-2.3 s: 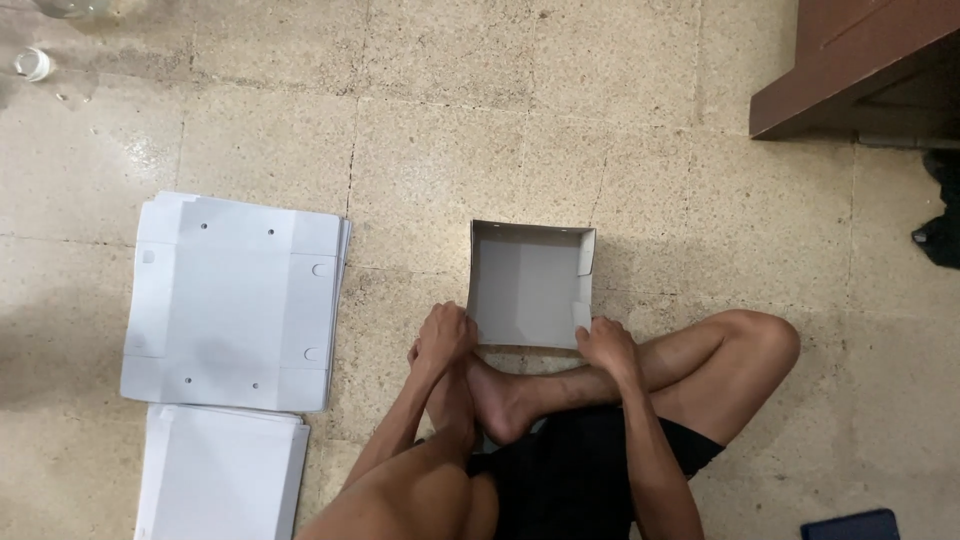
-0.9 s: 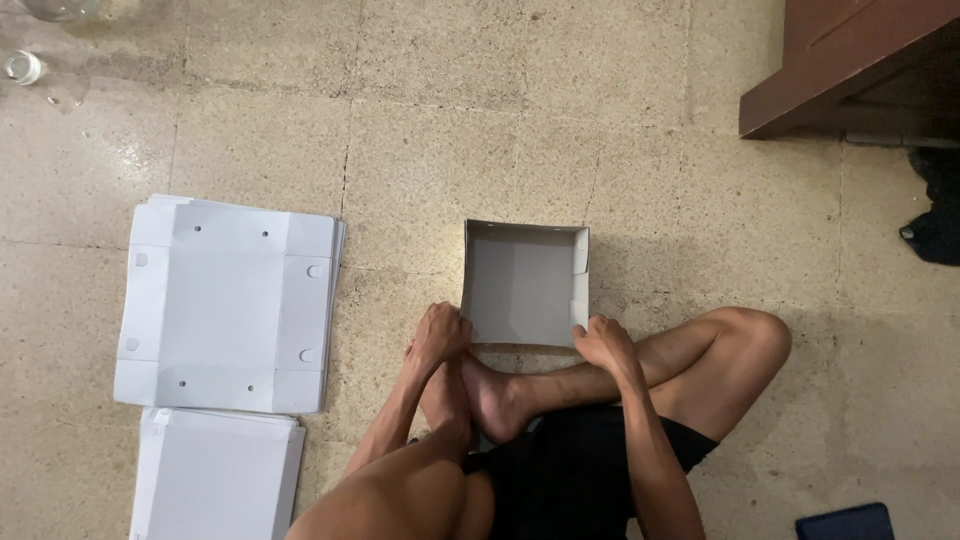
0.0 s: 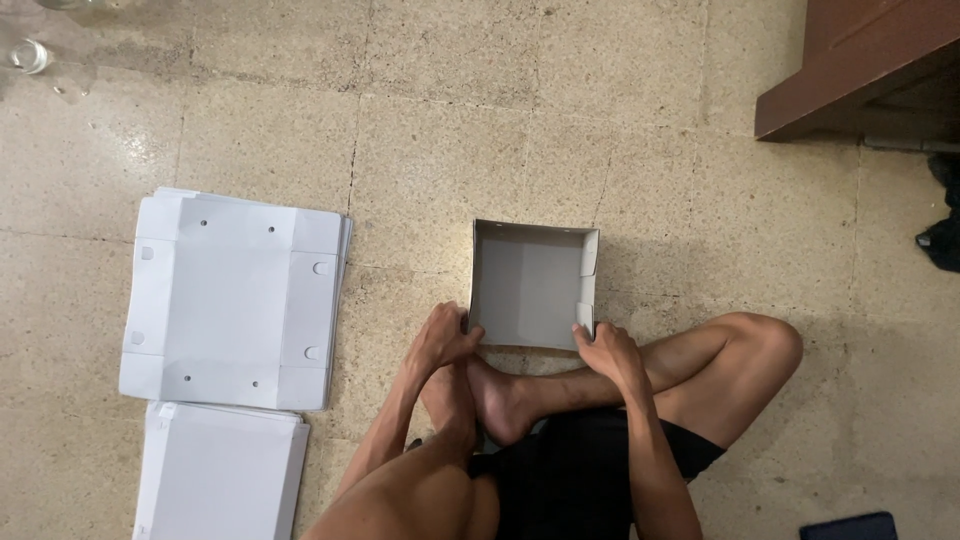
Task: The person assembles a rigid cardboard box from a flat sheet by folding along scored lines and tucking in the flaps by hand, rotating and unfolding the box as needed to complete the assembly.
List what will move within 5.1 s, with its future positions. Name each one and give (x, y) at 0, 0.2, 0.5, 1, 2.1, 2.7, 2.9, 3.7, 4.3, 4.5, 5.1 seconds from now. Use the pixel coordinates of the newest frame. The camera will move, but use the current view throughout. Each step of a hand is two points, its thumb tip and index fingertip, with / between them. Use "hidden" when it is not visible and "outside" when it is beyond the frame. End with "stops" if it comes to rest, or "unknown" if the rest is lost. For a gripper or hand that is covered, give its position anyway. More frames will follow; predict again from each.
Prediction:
open cardboard box with gray interior: (533, 287) (531, 288) (531, 285) (537, 275) (533, 268) (533, 271) (533, 272) (536, 272) (535, 272) (534, 272) (547, 256)
left hand: (479, 332)/(461, 339) (474, 327)/(459, 336) (472, 323)/(457, 332) (478, 304)/(464, 309) (498, 346)/(495, 313) (473, 345)/(486, 339) (478, 338)/(485, 332) (485, 334)/(485, 324) (473, 344)/(487, 332) (473, 340)/(488, 335) (495, 320)/(463, 277)
right hand: (578, 328)/(599, 348) (582, 334)/(599, 349) (585, 330)/(598, 344) (577, 317)/(588, 347) (569, 338)/(566, 315) (578, 334)/(570, 330) (576, 333)/(569, 332) (574, 333)/(567, 333) (567, 344)/(565, 331) (568, 340)/(565, 339) (531, 340)/(534, 313)

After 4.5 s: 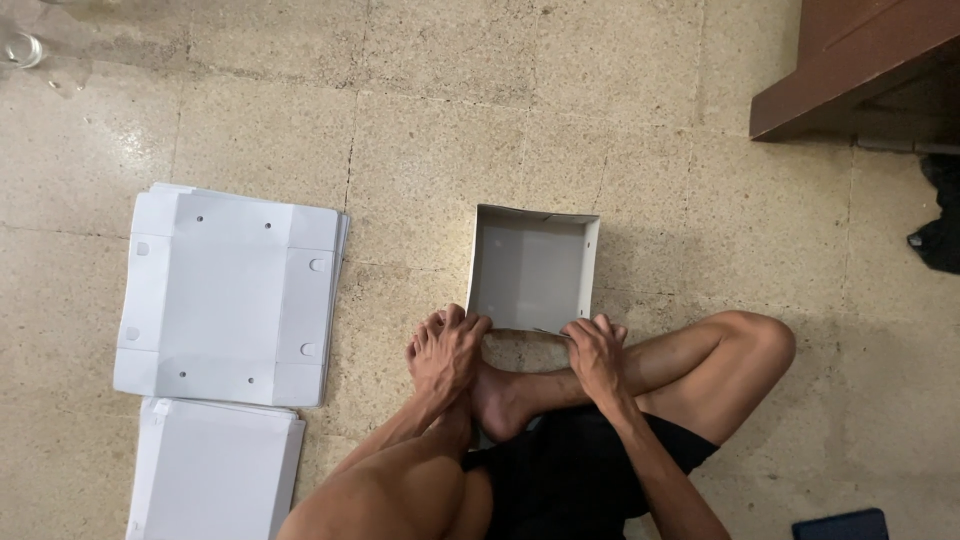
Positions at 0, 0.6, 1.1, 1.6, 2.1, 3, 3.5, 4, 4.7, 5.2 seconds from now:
open cardboard box with gray interior: (533, 270) (546, 254) (531, 263) (534, 284) (533, 284) (533, 283) (533, 282) (535, 279) (534, 266) (533, 266)
left hand: (472, 338)/(487, 333) (494, 318)/(463, 275) (485, 318)/(467, 276) (463, 321)/(462, 328) (464, 318)/(461, 328) (475, 325)/(461, 333) (466, 321)/(457, 328) (473, 310)/(459, 329) (488, 302)/(452, 264) (482, 286)/(467, 249)
right hand: (566, 338)/(564, 337) (530, 338)/(533, 311) (583, 302)/(602, 279) (586, 329)/(597, 345) (588, 326)/(598, 341) (586, 324)/(597, 347) (587, 330)/(596, 347) (583, 322)/(595, 344) (517, 357)/(530, 374) (564, 336)/(562, 317)

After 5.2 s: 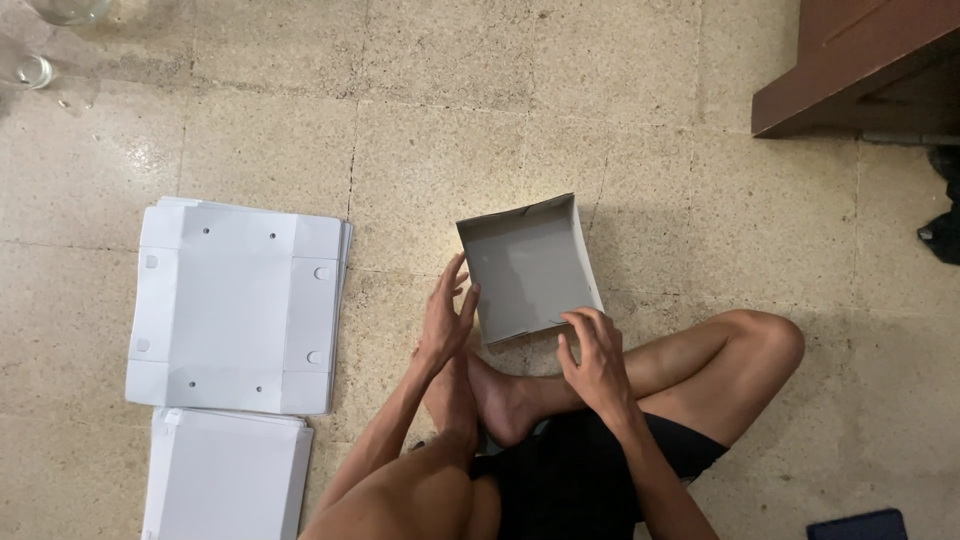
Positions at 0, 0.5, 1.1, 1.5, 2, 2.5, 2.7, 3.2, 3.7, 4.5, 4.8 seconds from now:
open cardboard box with gray interior: (530, 268) (535, 271) (537, 275) (539, 273) (537, 275) (536, 274) (542, 270) (528, 267) (527, 283) stops
left hand: (479, 289)/(463, 253) (485, 345)/(492, 339) (474, 345)/(488, 342) (473, 343)/(490, 339) (483, 346)/(484, 337) (473, 344)/(493, 336) (487, 341)/(496, 314) (493, 318)/(455, 286) (485, 323)/(466, 295) (462, 327)/(462, 338) (463, 327)/(460, 342)
right hand: (562, 338)/(560, 319) (576, 336)/(564, 329) (575, 338)/(571, 338) (572, 336)/(569, 340) (569, 345)/(566, 333) (565, 342)/(567, 343) (559, 341)/(565, 343) (535, 333)/(537, 305) (594, 313)/(603, 324) (591, 328)/(599, 348) (585, 331)/(600, 350)

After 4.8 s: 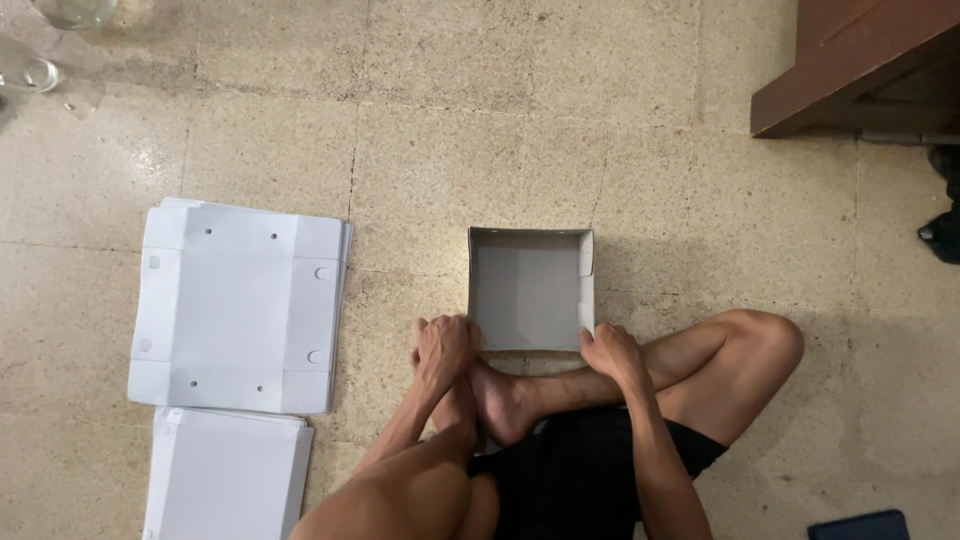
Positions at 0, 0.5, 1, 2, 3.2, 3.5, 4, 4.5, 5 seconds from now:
open cardboard box with gray interior: (531, 289) (532, 289) (532, 288) (531, 289) (519, 258) (523, 267) stops
left hand: (464, 328)/(461, 343) (464, 331)/(463, 340) (465, 328)/(462, 342) (466, 325)/(462, 339) (493, 328)/(487, 299) (484, 342)/(486, 334) (480, 330)/(480, 330) (479, 333)/(483, 327) (479, 331)/(491, 318)
right hand: (586, 332)/(601, 350) (585, 333)/(597, 350) (585, 329)/(599, 346) (586, 333)/(598, 348) (573, 327)/(572, 309) (569, 329)/(565, 324) (565, 329)/(558, 331) (560, 336)/(556, 327) (556, 333)/(557, 334)

